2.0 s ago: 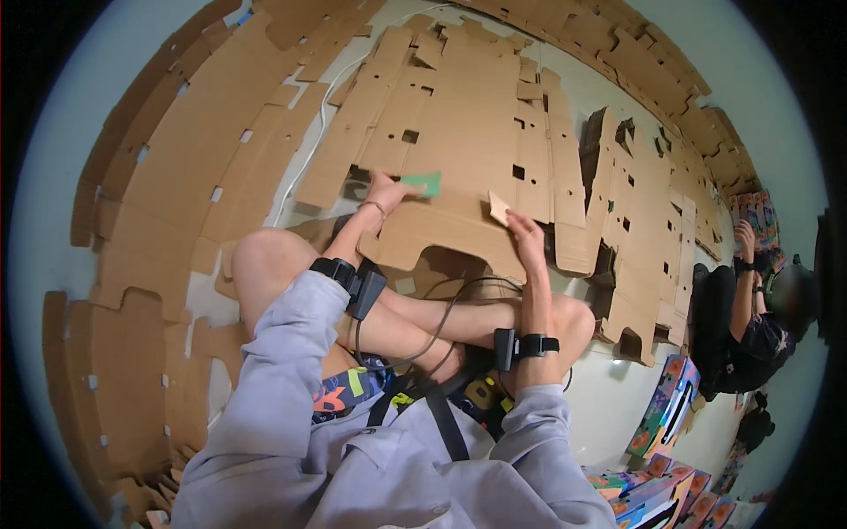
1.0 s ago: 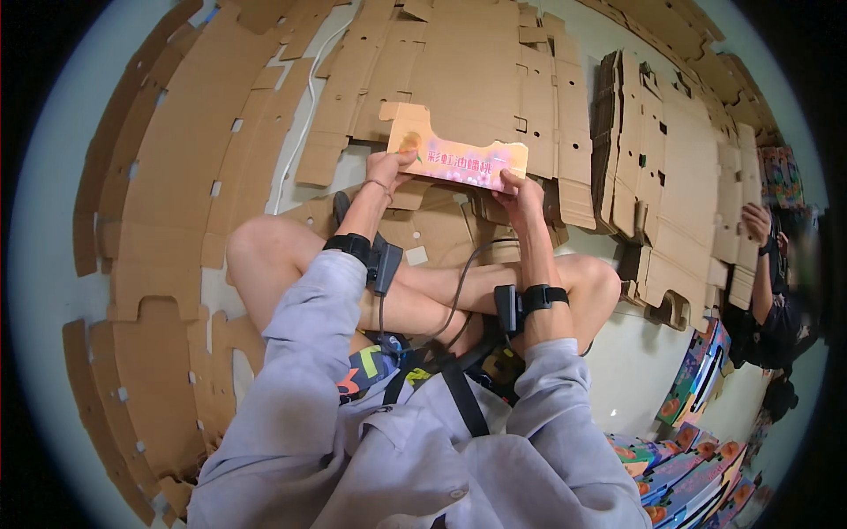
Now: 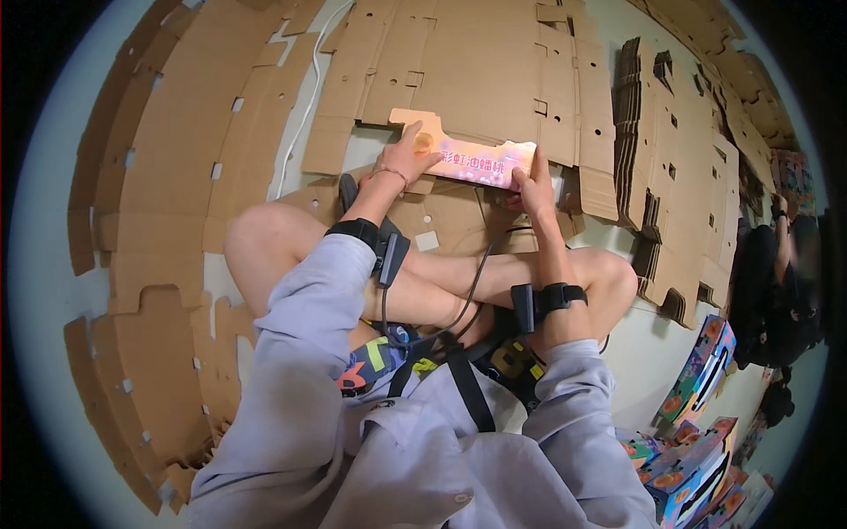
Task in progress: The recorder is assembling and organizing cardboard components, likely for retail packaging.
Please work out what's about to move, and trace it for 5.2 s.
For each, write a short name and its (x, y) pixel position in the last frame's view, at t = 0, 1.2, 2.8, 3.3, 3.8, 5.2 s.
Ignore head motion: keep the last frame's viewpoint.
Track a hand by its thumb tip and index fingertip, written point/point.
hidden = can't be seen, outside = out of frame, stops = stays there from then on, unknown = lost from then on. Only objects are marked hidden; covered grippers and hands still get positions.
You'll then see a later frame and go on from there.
left hand: (441, 157)/(418, 121) (455, 138)/(445, 115) (447, 138)/(443, 110) (331, 103)/(329, 88) (311, 112)/(300, 112) (332, 110)/(329, 97)
right hand: (517, 169)/(539, 147) (500, 149)/(510, 126) (492, 149)/(513, 136) (607, 155)/(610, 154) (615, 190)/(618, 185) (575, 166)/(585, 159)

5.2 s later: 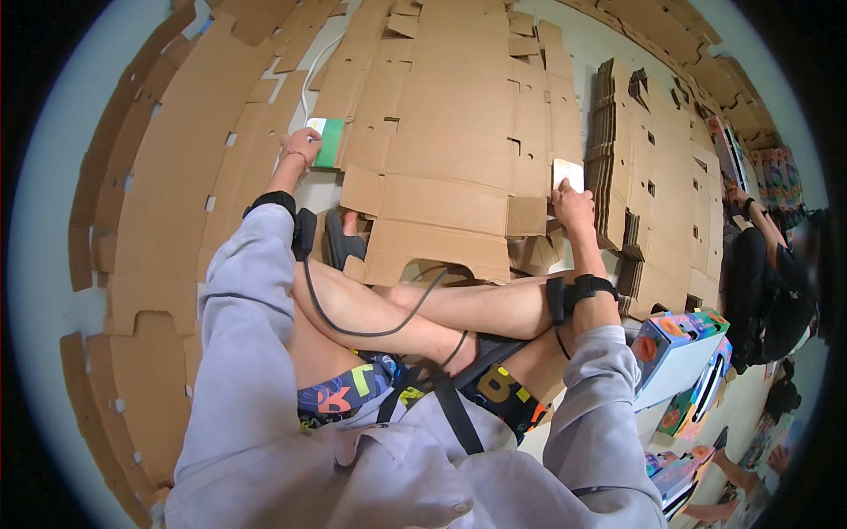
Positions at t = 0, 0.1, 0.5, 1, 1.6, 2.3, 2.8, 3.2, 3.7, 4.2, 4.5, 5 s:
left hand: (325, 146)/(323, 134) (319, 143)/(312, 131) (366, 136)/(369, 120) (394, 158)/(398, 131) (402, 162)/(390, 116) (397, 145)/(380, 123) (390, 150)/(380, 119) (390, 135)/(379, 125) (389, 130)/(377, 94) (386, 133)/(374, 84) (403, 130)/(398, 77) (412, 123)/(407, 80)
right hand: (558, 194)/(568, 187) (558, 195)/(567, 187) (561, 196)/(572, 184) (564, 190)/(576, 178) (548, 184)/(561, 145) (512, 167)/(535, 150) (525, 162)/(531, 151) (524, 166)/(532, 157) (525, 163)/(531, 154) (525, 151)/(557, 135) (528, 152)/(555, 127) (522, 155)/(545, 125)

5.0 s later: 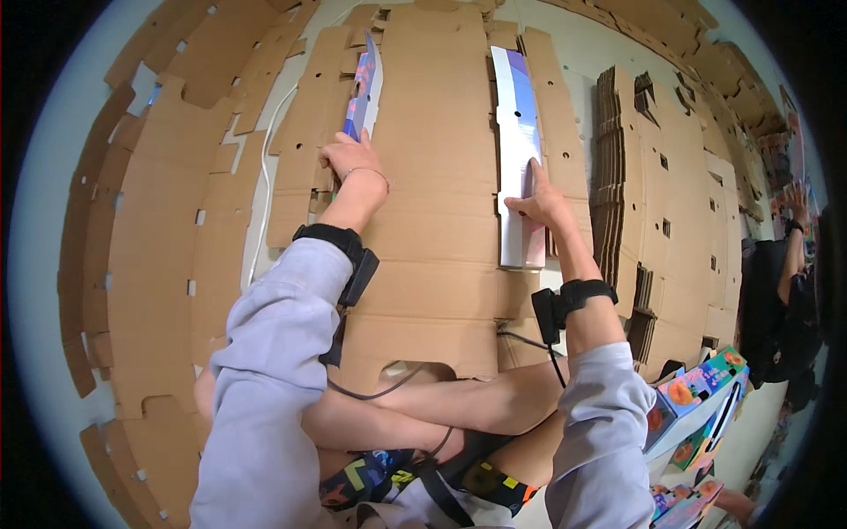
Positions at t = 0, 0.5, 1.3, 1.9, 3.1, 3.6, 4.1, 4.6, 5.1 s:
cardboard box blank with orange and multicolor print: (437, 172) (435, 172) (428, 163) (423, 166) (414, 177) (427, 183) (430, 207) (423, 204) (432, 208)
left hand: (376, 186)/(363, 132) (375, 184)/(361, 136) (381, 181)/(370, 137) (386, 168)/(384, 158) (394, 133)/(374, 118) (348, 150)/(314, 121) (373, 256)/(352, 205) (357, 244)/(340, 215) (274, 213)/(281, 214)
right hand: (508, 204)/(533, 161) (516, 177)/(521, 143) (506, 155)/(508, 130) (491, 144)/(508, 100) (435, 153)/(475, 128) (514, 174)/(531, 150) (542, 264)/(562, 237) (546, 252)/(555, 243) (573, 245)/(571, 244)

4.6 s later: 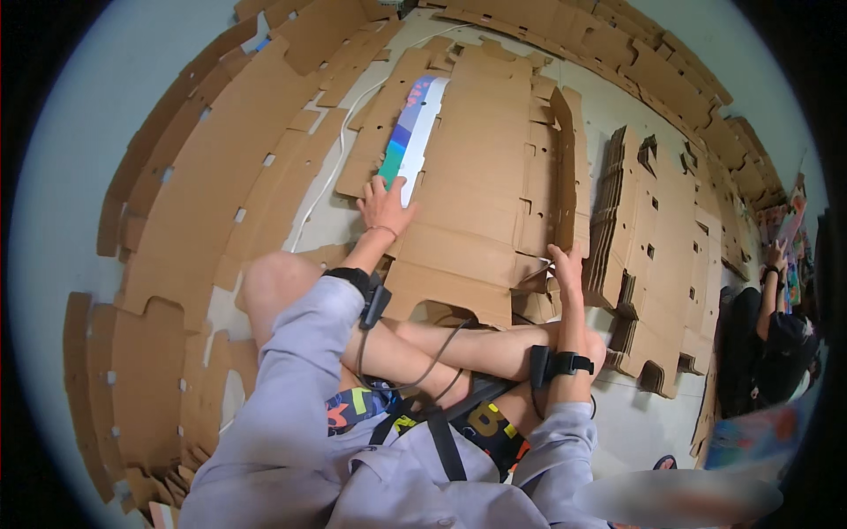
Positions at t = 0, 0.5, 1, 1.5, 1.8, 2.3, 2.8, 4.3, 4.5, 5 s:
cardboard box blank with orange and multicolor print: (476, 179) (483, 179) (489, 175) (646, 153) (720, 225) (675, 262) (670, 259) (659, 243) stops
left hand: (409, 208)/(402, 184) (346, 169)/(347, 175) (360, 175)/(360, 177) (457, 110)/(479, 110) (629, 151)/(634, 156) (604, 250)/(612, 238) (593, 261)/(592, 244) (416, 247)/(410, 235) (419, 251)/(412, 236) (421, 243)/(410, 223)
right hand: (552, 248)/(560, 245) (574, 241)/(573, 244) (554, 252)/(564, 229) (786, 263)/(770, 239) (789, 320)/(787, 306) (624, 343)/(647, 349) (613, 351)/(636, 350) (501, 278)/(519, 253) (511, 273)/(525, 259) (513, 270)/(524, 270)

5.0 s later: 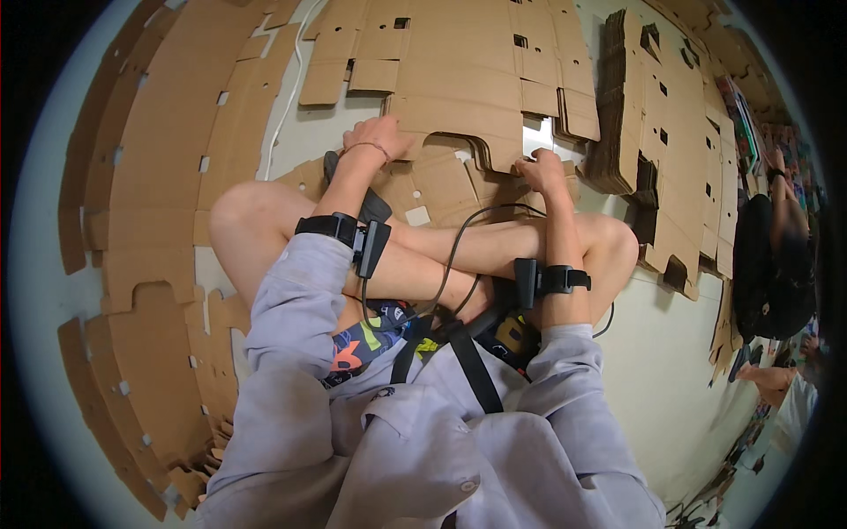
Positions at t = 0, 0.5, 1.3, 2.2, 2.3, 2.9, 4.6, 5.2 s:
cardboard box blank with blue print: (459, 50) (457, 48) (458, 39) (452, 64) (454, 63) (464, 68) (466, 64) (460, 41)
left hand: (408, 141)/(391, 122) (405, 128)/(389, 119) (368, 82)/(371, 81) (370, 85)/(383, 78) (376, 86)/(383, 79) (405, 107)/(389, 102) (427, 96)/(390, 106) (422, 96)/(388, 110)
right hand: (519, 160)/(531, 159) (517, 149)/(526, 161) (548, 119)/(531, 120) (572, 128)/(542, 119) (576, 128)/(543, 116) (541, 128)/(529, 111) (511, 111)/(528, 139) (514, 112)/(535, 136)

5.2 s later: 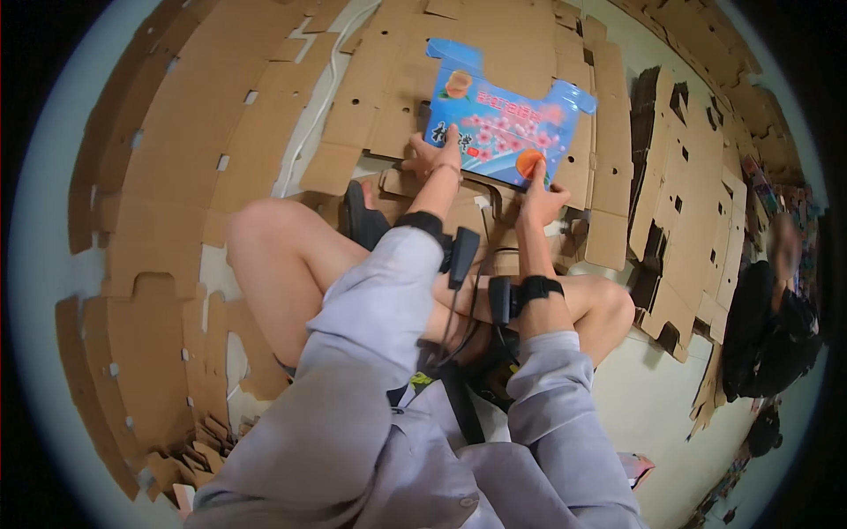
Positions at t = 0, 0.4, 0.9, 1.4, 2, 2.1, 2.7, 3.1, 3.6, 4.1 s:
cardboard box blank with blue print: (496, 77) (496, 64) (491, 83) (496, 92) (491, 96) (492, 96) (489, 103) (491, 102) (491, 94) (483, 67)
left hand: (452, 132)/(416, 140) (443, 121)/(428, 114) (432, 130)/(420, 134) (438, 139)/(429, 143) (435, 135)/(434, 151) (436, 136)/(433, 153) (435, 146)/(413, 138) (435, 147)/(422, 140) (435, 144)/(420, 141) (364, 90)/(355, 88)
right hand: (539, 161)/(555, 186) (552, 166)/(558, 163) (552, 168)/(541, 180) (557, 173)/(540, 180) (549, 172)/(530, 180) (548, 173)/(530, 180) (533, 180)/(542, 183) (534, 182)/(539, 184) (534, 178)/(530, 184) (568, 195)/(556, 183)

